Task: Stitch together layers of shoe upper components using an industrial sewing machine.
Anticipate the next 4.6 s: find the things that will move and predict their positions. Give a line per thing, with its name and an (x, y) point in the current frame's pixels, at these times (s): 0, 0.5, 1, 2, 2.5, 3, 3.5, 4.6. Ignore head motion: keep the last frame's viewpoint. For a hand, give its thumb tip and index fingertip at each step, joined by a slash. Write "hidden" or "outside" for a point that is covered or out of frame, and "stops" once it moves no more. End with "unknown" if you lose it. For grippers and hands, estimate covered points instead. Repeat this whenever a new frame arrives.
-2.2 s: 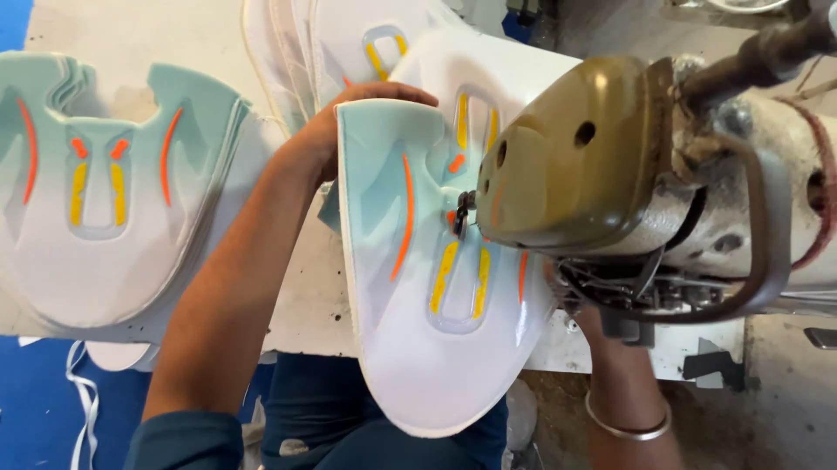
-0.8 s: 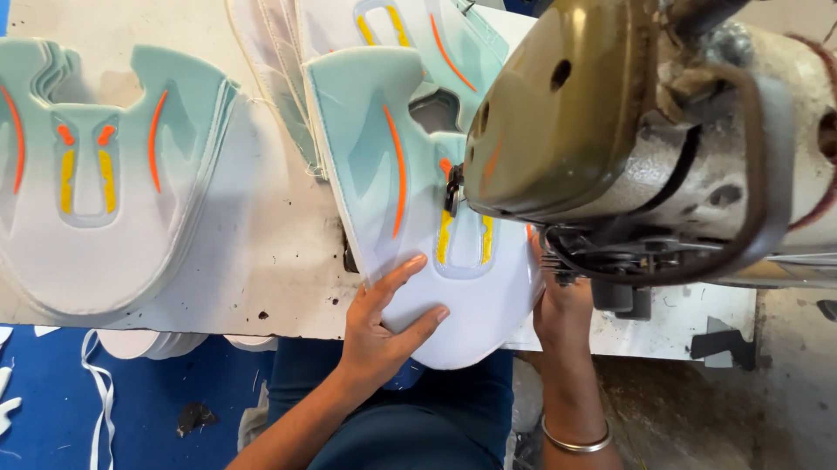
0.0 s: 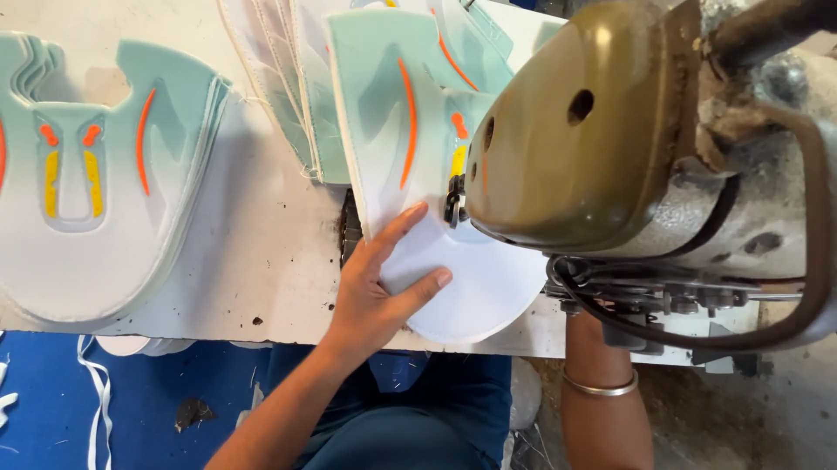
mint and white shoe upper: (464, 166) (483, 235) (493, 243) (470, 249) (471, 197) (482, 138) (466, 112) (466, 112)
mint and white shoe upper: (73, 183) (73, 183) (73, 183) (73, 183) (73, 183) (73, 183) (79, 165) (14, 268)
small black thread snips: hidden (569, 348) (574, 353) (583, 364) (600, 336) (581, 332) (513, 335) (500, 382)
left hand: (443, 278)/(420, 209) (402, 258)/(389, 225) (449, 282)/(416, 220) (407, 251)/(414, 185) (417, 196)/(416, 132) (332, 135)/(299, 86) (62, 155)/outside outside
right hand: (595, 252)/(591, 237) (541, 317)/(554, 306) (486, 363)/(484, 348) (542, 354)/(548, 324) (553, 319)/(554, 299) (603, 306)/(580, 300) (498, 328)/(483, 327) (482, 371)/(467, 372)

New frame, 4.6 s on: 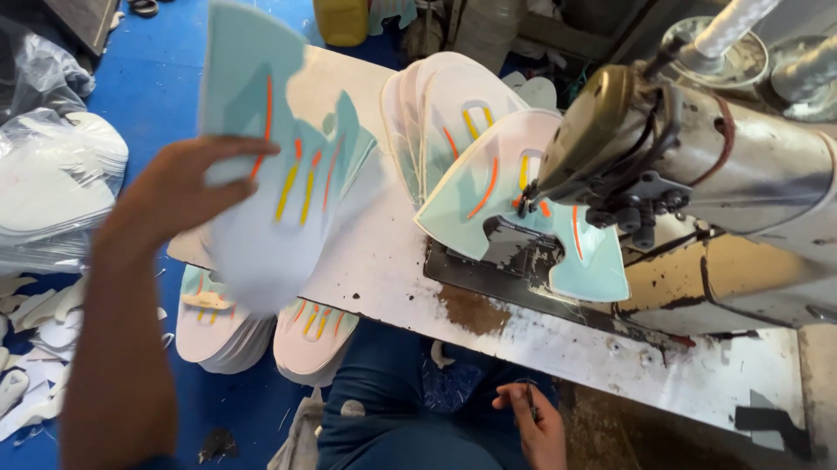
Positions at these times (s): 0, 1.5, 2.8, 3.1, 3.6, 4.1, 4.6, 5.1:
mint and white shoe upper: (534, 172) (534, 172) (567, 143) (498, 131) stops
mint and white shoe upper: (296, 196) (515, 290) (528, 292) (528, 292) (537, 285) (526, 268) (525, 264) (538, 266)
small black thread snips: (531, 402) (609, 325) hidden hidden hidden hidden hidden hidden
left hand: (252, 194)/(269, 154) (488, 259)/(486, 216) (511, 152)/(523, 127) (449, 158)/(434, 129) (490, 426)/(508, 444) unknown
right hand: (517, 387)/(502, 392) (568, 306)/(581, 288) (616, 283)/(620, 272) (615, 297)/(617, 296) (565, 349)/(568, 339) (554, 345)/(555, 337) (555, 344)/(554, 338) (573, 347)/(576, 336)

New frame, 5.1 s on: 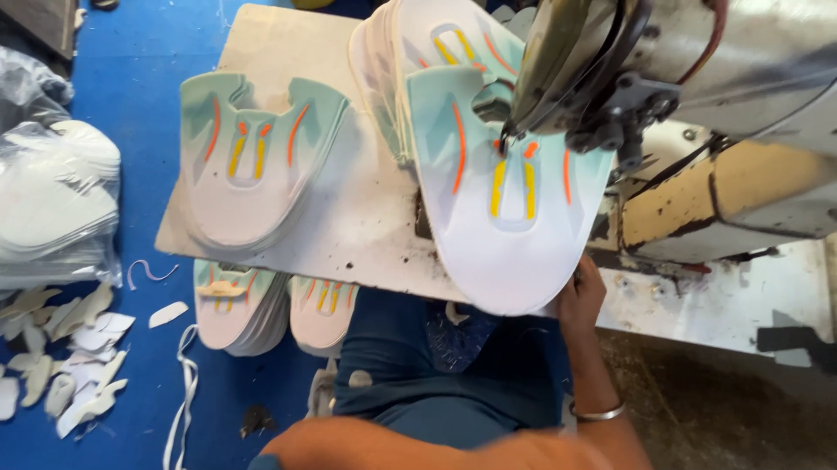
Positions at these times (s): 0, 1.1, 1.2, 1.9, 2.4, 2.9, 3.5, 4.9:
mint and white shoe upper: (514, 189) (495, 202) (498, 197) (495, 185) (495, 202) (522, 219) (497, 194) (500, 110)
small black thread snips: hidden hidden hidden hidden (557, 315) (577, 306) (603, 294) (543, 309)
left hand: (536, 360)/(517, 330) (473, 251)/(453, 230) (473, 244)/(454, 224) (448, 192)/(433, 163) (486, 235)/(471, 208) (477, 197)/(473, 155) (452, 195)/(449, 153) (241, 162)/(191, 140)
right hand: (560, 263)/(563, 252) (563, 235)/(566, 224) (565, 236)/(568, 225) (583, 246)/(586, 233) (531, 292)/(537, 284) (582, 305)/(582, 298) (562, 287)/(570, 272) (527, 305)/(523, 301)

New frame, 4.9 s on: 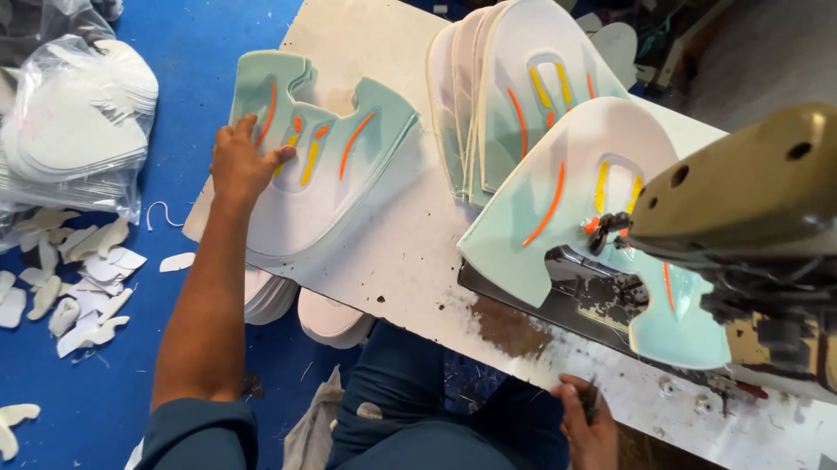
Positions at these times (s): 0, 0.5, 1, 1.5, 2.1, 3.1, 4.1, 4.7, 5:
mint and white shoe upper: (619, 191) (619, 191) (619, 191) (619, 191) (619, 191) (605, 168) (634, 89) stops
mint and white shoe upper: (298, 159) (297, 152) (324, 326) outside (567, 348) (569, 308) (577, 305) (586, 276) (585, 250)
small black thread snips: (588, 401) (556, 419) (560, 458) outside (681, 445) hidden hidden hidden hidden
left hand: (297, 153)/(248, 115) (293, 157)/(247, 111) (263, 324)/(286, 263) (394, 468)/(412, 406) (549, 336)/(543, 272) (515, 144)/(520, 129) (543, 366)/(528, 314) (572, 334)/(561, 278) (580, 316)/(569, 257)
right hand: (572, 390)/(566, 382) (538, 402)/(533, 396) (535, 436)/(527, 419) outside/(560, 441) (628, 406)/(661, 374) (778, 377)/(754, 343) (649, 328)/(653, 314) (663, 313)/(669, 295) (664, 317)/(671, 300)

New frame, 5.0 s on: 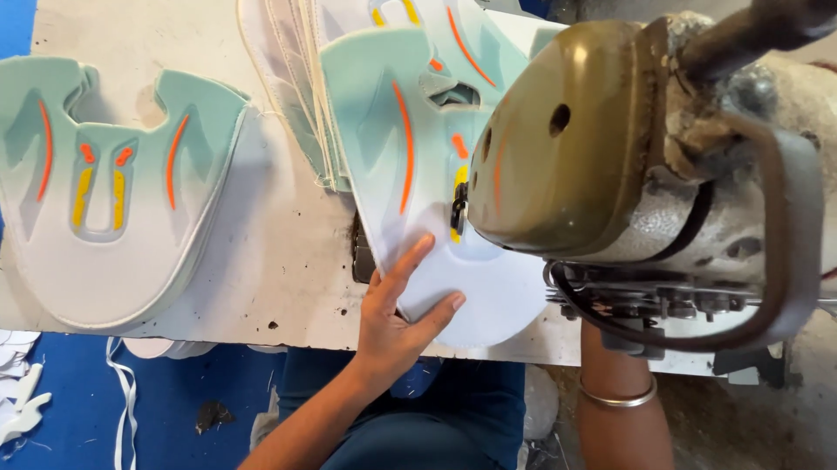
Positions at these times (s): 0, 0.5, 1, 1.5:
mint and white shoe upper: (468, 209) (475, 229) (496, 240) (486, 263)
left hand: (458, 301)/(428, 240) (413, 266)/(405, 210) (466, 304)/(433, 257) (410, 258)/(430, 179)
right hand: (565, 255)/(570, 233) (581, 280)/(586, 256) (505, 346)/(516, 329) (626, 304)/(610, 287)

